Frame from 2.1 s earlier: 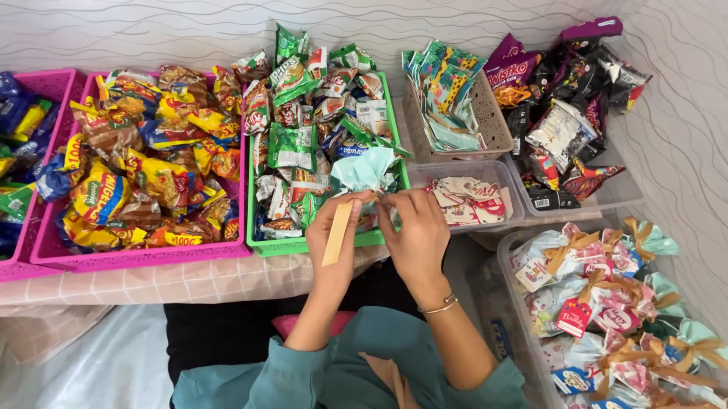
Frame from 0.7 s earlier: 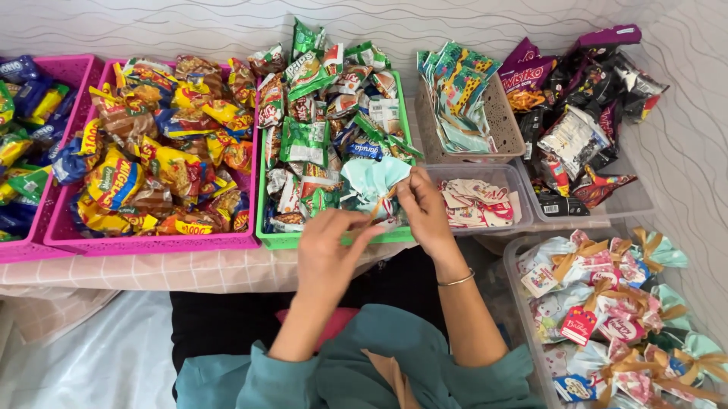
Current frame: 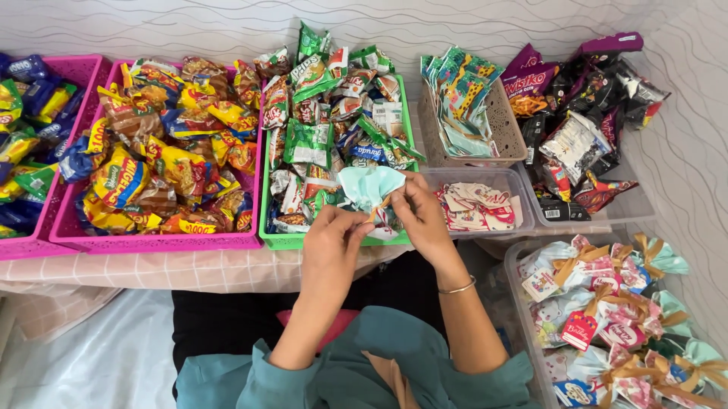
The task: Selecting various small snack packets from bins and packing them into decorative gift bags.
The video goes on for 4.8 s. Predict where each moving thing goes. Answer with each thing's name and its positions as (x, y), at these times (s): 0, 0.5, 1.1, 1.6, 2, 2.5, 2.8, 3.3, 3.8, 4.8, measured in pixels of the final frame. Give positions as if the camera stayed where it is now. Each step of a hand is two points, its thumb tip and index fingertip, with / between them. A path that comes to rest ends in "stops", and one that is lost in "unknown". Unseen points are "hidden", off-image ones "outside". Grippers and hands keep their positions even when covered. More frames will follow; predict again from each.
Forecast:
mint gift bag with gold ribbon and white tag: (371, 198) (368, 199) (373, 209) (361, 202) (359, 198) (360, 196) (360, 192) (357, 194) (355, 191) (359, 196)
left hand: (373, 224)/(368, 223) (360, 218)/(365, 211) (366, 236)/(364, 235) (366, 219)/(361, 233) (363, 213)/(367, 214) (372, 217)/(360, 209) (368, 211)/(366, 196) (367, 216)/(362, 223) (364, 209)/(353, 215) (360, 209)/(348, 210)
right hand: (394, 193)/(397, 208) (388, 224)/(401, 202) (401, 236)/(402, 239) (406, 198)/(405, 203) (376, 214)/(379, 209) (374, 207)/(379, 202) (370, 210)/(365, 208) (366, 195)/(371, 193) (356, 211)/(357, 196) (366, 219)/(378, 210)

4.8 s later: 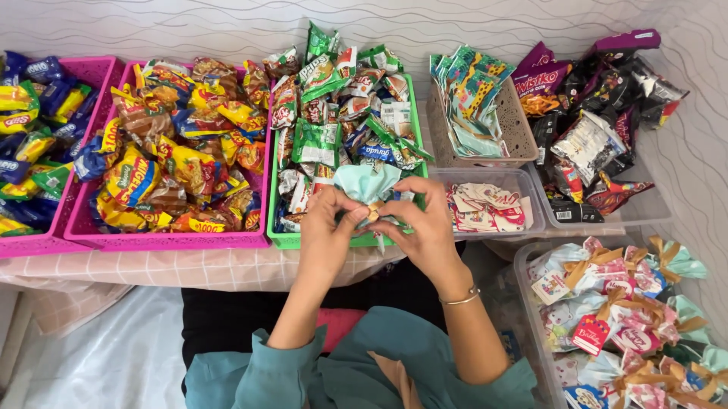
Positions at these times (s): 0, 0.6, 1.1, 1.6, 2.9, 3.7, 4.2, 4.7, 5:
mint gift bag with gold ribbon and white tag: (366, 197) (366, 200) (371, 200) (429, 205) outside outside stops
mint giraffe-print gift bag: (474, 99) (474, 99) (474, 99) (474, 99) (474, 99) (474, 99) (474, 99) (467, 109) (489, 102)
left hand: (367, 209)/(355, 211) (321, 181)/(320, 191) (375, 232)/(343, 176) (387, 218)/(367, 165) unknown
right hand: (373, 220)/(385, 211) (403, 197)/(401, 207) (377, 217)/(399, 163) (430, 203)/(451, 190) outside outside (545, 173)/(546, 173) (467, 145)/(467, 141) (516, 117)/(513, 110)

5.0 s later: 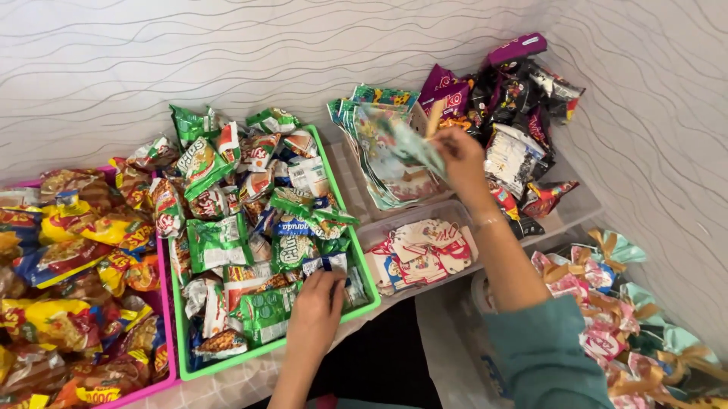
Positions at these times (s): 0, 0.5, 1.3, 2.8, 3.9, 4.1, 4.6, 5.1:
mint giraffe-print gift bag: (404, 139) (409, 258) (373, 325) (446, 184) (481, 233) (477, 252) (410, 204) (379, 229)
purple Twistko snack packet: (449, 107) (449, 107) (449, 107) (449, 107) (649, 223) (592, 254) (508, 290) (515, 308)
left hand: (341, 285)/(345, 279) (432, 359)/(381, 304) (340, 370)/(352, 342) (432, 150)/(438, 156) (468, 195)/(502, 171) (474, 220)/(487, 201) (455, 244)/(482, 231) (525, 338)/(549, 326)
right hand: (434, 150)/(429, 144) (419, 292)/(433, 259) (427, 367)/(446, 360) (458, 109)/(477, 94) (583, 243)/(657, 235) (542, 268)/(613, 282) (494, 301)/(554, 287) (436, 300)/(468, 287)

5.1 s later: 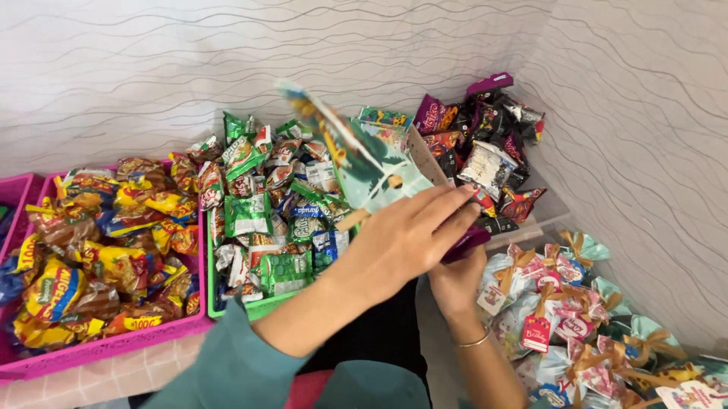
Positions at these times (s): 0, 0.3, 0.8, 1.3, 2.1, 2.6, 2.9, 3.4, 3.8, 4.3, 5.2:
mint giraffe-print gift bag: (362, 159) (359, 184) (322, 222) (311, 252) (301, 239) (298, 221) (239, 212) (214, 224) (201, 220) (198, 220) (234, 260)
purple Twistko snack packet: (464, 239) (436, 252) (404, 270) (352, 289) (299, 239) hidden hidden hidden (170, 215) (167, 219) hidden
green and white snack packet: (293, 130) (293, 130) (293, 130) (293, 130) (293, 130) (293, 130) (293, 130) (293, 130) (293, 130) (293, 148) (252, 222)
left hand: (451, 221)/(466, 211) (379, 254)/(381, 234) (367, 298)/(361, 264) (328, 276)/(329, 260) (268, 251)/(290, 242) (264, 229)/(284, 204) (225, 223)/(245, 193) (169, 241)/(208, 199) (155, 242)/(196, 191) (152, 244)/(193, 192) (203, 267)/(224, 211)
right hand: (409, 242)/(432, 228) (404, 255)/(425, 245) (372, 277)/(378, 263) (355, 287)/(363, 275) (319, 241)/(320, 220) (299, 240)/(293, 245) (260, 228)/(254, 237) (299, 156)/(292, 154) (289, 143)/(281, 124) (297, 181)/(290, 162) (249, 239)/(254, 205)

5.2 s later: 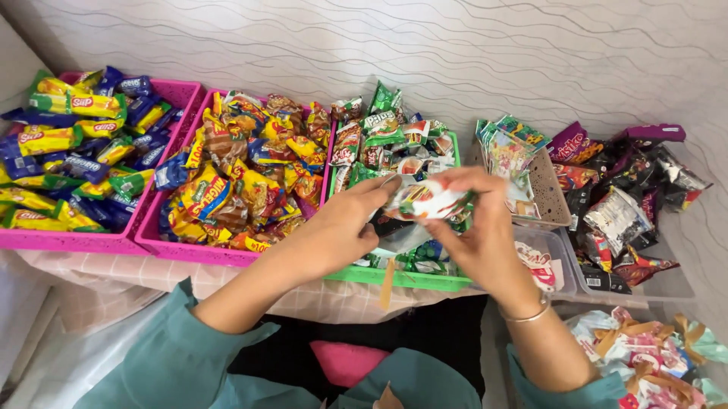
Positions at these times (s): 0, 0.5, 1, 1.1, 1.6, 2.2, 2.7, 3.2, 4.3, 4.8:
mint giraffe-print gift bag: (398, 231) (392, 230) (406, 233) (402, 228) (286, 165) (189, 194) (189, 205) (224, 236) (214, 216) outside
green and white snack packet: (430, 201) (409, 211) hidden hidden hidden (184, 199) (179, 208) hidden hidden hidden
blue and yellow snack packet: (273, 151) (273, 151) (273, 151) (273, 151) (271, 153) (268, 155) (274, 115) (211, 196) hidden outside
left hand: (370, 227)/(402, 181) (370, 224)/(398, 181) (381, 238)/(416, 198) (380, 233)/(412, 193) (249, 177)/(276, 119) (159, 215)/(173, 152) (163, 222)/(179, 159) (197, 241)/(210, 180) (171, 231)/(196, 170) outside
right hand: (423, 216)/(452, 188) (418, 228)/(455, 210) (411, 220)/(410, 221) (409, 219)/(402, 211) (329, 142)/(317, 141) (269, 167)/(272, 140) (278, 142)/(293, 122) (238, 202)/(247, 183) (213, 207)/(207, 208) (14, 126)/outside

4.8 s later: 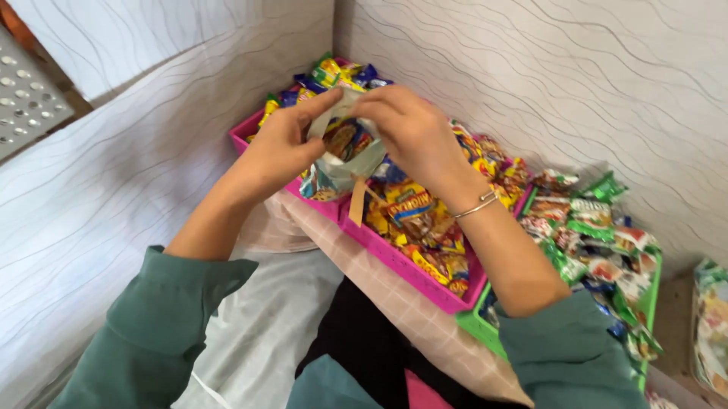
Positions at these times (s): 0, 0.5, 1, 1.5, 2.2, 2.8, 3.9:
mint giraffe-print gift bag: (341, 148) (302, 119) (300, 120) (302, 141) (321, 140) (479, 232) (690, 404)
green and white snack packet: hidden (313, 136) (308, 134) (309, 153) (322, 155) hidden hidden
blue and yellow snack packet: (345, 139) (302, 122) (298, 122) (299, 140) (314, 140) (465, 215) hidden
yellow and green Siip packet: (350, 160) (350, 160) hidden hidden (367, 84) (503, 242) hidden
left hand: (316, 150)/(343, 97) (276, 132)/(288, 79) (276, 137)/(288, 85) (275, 155)/(287, 105) (294, 157)/(311, 103) (456, 237)/(500, 187) (693, 376)/outside
right hand: (380, 119)/(358, 118) (353, 162)/(345, 163) (344, 152)/(352, 148) (353, 157)/(354, 152) (376, 103)/(399, 74) (474, 257)/(506, 229) outside

